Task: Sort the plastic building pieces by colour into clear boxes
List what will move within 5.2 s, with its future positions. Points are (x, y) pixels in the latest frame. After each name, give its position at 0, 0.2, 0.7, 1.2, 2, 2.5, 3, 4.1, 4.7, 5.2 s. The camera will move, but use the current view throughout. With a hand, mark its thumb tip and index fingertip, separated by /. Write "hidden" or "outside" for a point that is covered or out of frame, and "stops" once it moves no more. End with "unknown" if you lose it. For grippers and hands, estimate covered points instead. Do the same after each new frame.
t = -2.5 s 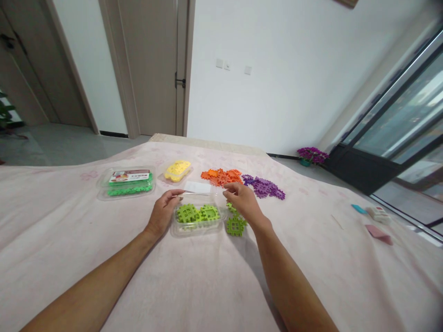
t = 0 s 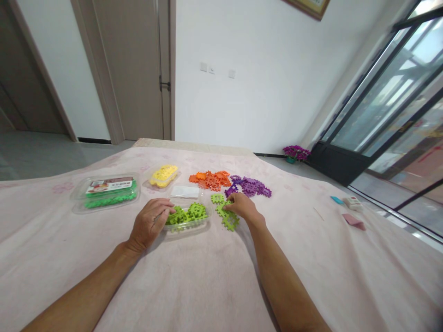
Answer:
lime green gear piece: (230, 222) (230, 222) (230, 222) (228, 223) (199, 200) (196, 209) (196, 209) hidden hidden hidden
lime green gear piece: (224, 210) (224, 210) (224, 210) (224, 210) hidden hidden hidden (196, 204) stops
right hand: (225, 209)/(228, 202) (227, 202)/(229, 199) (212, 193)/(210, 189) (233, 224)/(230, 215) (207, 200)/(207, 200) (194, 194)/(192, 190) unknown

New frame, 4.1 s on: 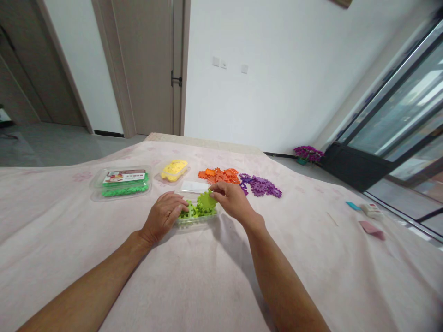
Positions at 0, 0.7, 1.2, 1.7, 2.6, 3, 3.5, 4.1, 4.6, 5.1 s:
lime green gear piece: hidden hidden (234, 207) (234, 207) (234, 207) (233, 208) (215, 196) (201, 203) (206, 203) (206, 203)
left hand: (180, 206)/(187, 212) (180, 207)/(187, 211) (179, 207)/(186, 210) (172, 202)/(182, 206) (180, 207)/(189, 211) (180, 209)/(189, 209) (182, 208)/(191, 211) (182, 209)/(190, 212) (181, 208)/(190, 211) (174, 202)/(183, 195)
right hand: (213, 195)/(208, 194) (214, 202)/(209, 202) (239, 209)/(238, 200) (236, 197)/(240, 198) (237, 197)/(235, 195) (236, 210)/(238, 205) (219, 195)/(219, 195) (208, 209)/(204, 208) (230, 192)/(227, 190) (224, 201)/(226, 193)

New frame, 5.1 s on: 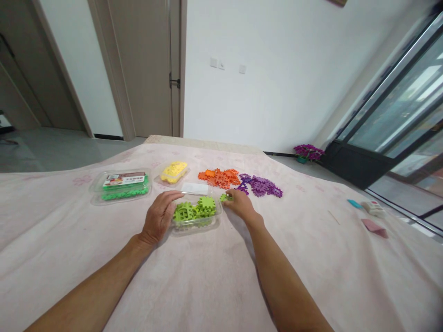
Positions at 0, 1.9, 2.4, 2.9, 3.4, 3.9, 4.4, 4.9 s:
clear lid with label: (195, 189) (196, 190) (195, 189) (196, 189) (201, 186) (203, 180) (204, 181) (203, 186)
left hand: (174, 204)/(183, 197) (178, 196)/(179, 198) (174, 198)/(179, 195) (178, 190)/(178, 189) (187, 193)/(185, 188) (188, 189)/(185, 184) stops

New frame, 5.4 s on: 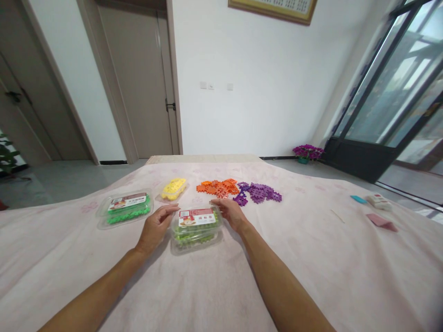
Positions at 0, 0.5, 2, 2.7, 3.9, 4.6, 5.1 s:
clear box of lime green pieces: (197, 232) (197, 232) (198, 230) (151, 195) (168, 178) stops
clear lid with label: (197, 219) (196, 222) (198, 218) (151, 186) (167, 171) stops
left hand: (174, 215)/(178, 211) (175, 233)/(171, 218) (176, 222)/(180, 223) (131, 196)/(134, 193) (149, 189)/(142, 178) (7, 263)/outside outside

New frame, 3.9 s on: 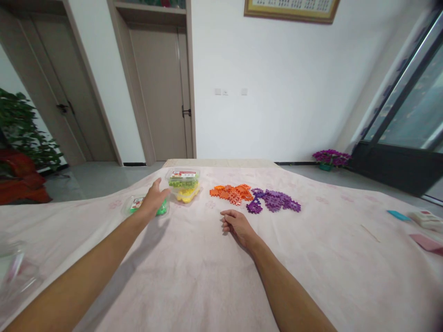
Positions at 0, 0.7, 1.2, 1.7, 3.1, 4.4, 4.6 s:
empty clear box: hidden outside outside hidden (194, 267) stops
clear lid with label: hidden hidden outside hidden (196, 250) stops
empty clear box with lid: hidden outside outside outside outside (91, 244) (91, 244)
left hand: (166, 192)/(160, 181) (53, 249)/(49, 227) (23, 286)/(42, 254) unknown
right hand: (223, 218)/(222, 215) (219, 221)/(219, 218) (219, 221)/(218, 219) (219, 220)/(218, 218) (220, 219)/(218, 217) (219, 220)/(215, 220) (215, 226)/(209, 221)

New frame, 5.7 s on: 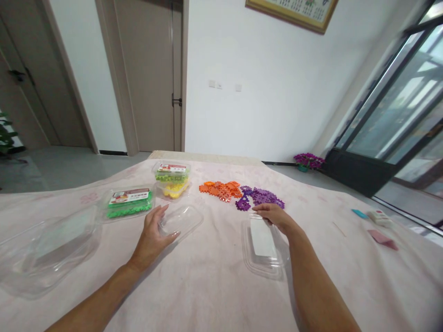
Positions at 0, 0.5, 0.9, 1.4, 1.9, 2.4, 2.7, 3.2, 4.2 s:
clear lid with label: (262, 242) (251, 238) (234, 238) (226, 231) (224, 224) (221, 220) (246, 176) (229, 183) (214, 179)
pile of orange gear pieces: (221, 190) (221, 190) (221, 190) (221, 190) (221, 190) (221, 190) (221, 190) (220, 189) (216, 206)
right hand: (256, 214)/(253, 211) (261, 216)/(258, 212) (260, 243)/(244, 226) (247, 242)/(229, 233) (238, 235)/(227, 231) (238, 211)/(235, 211) (253, 181)/(253, 179) (239, 181)/(236, 181) (226, 181)/(220, 178)

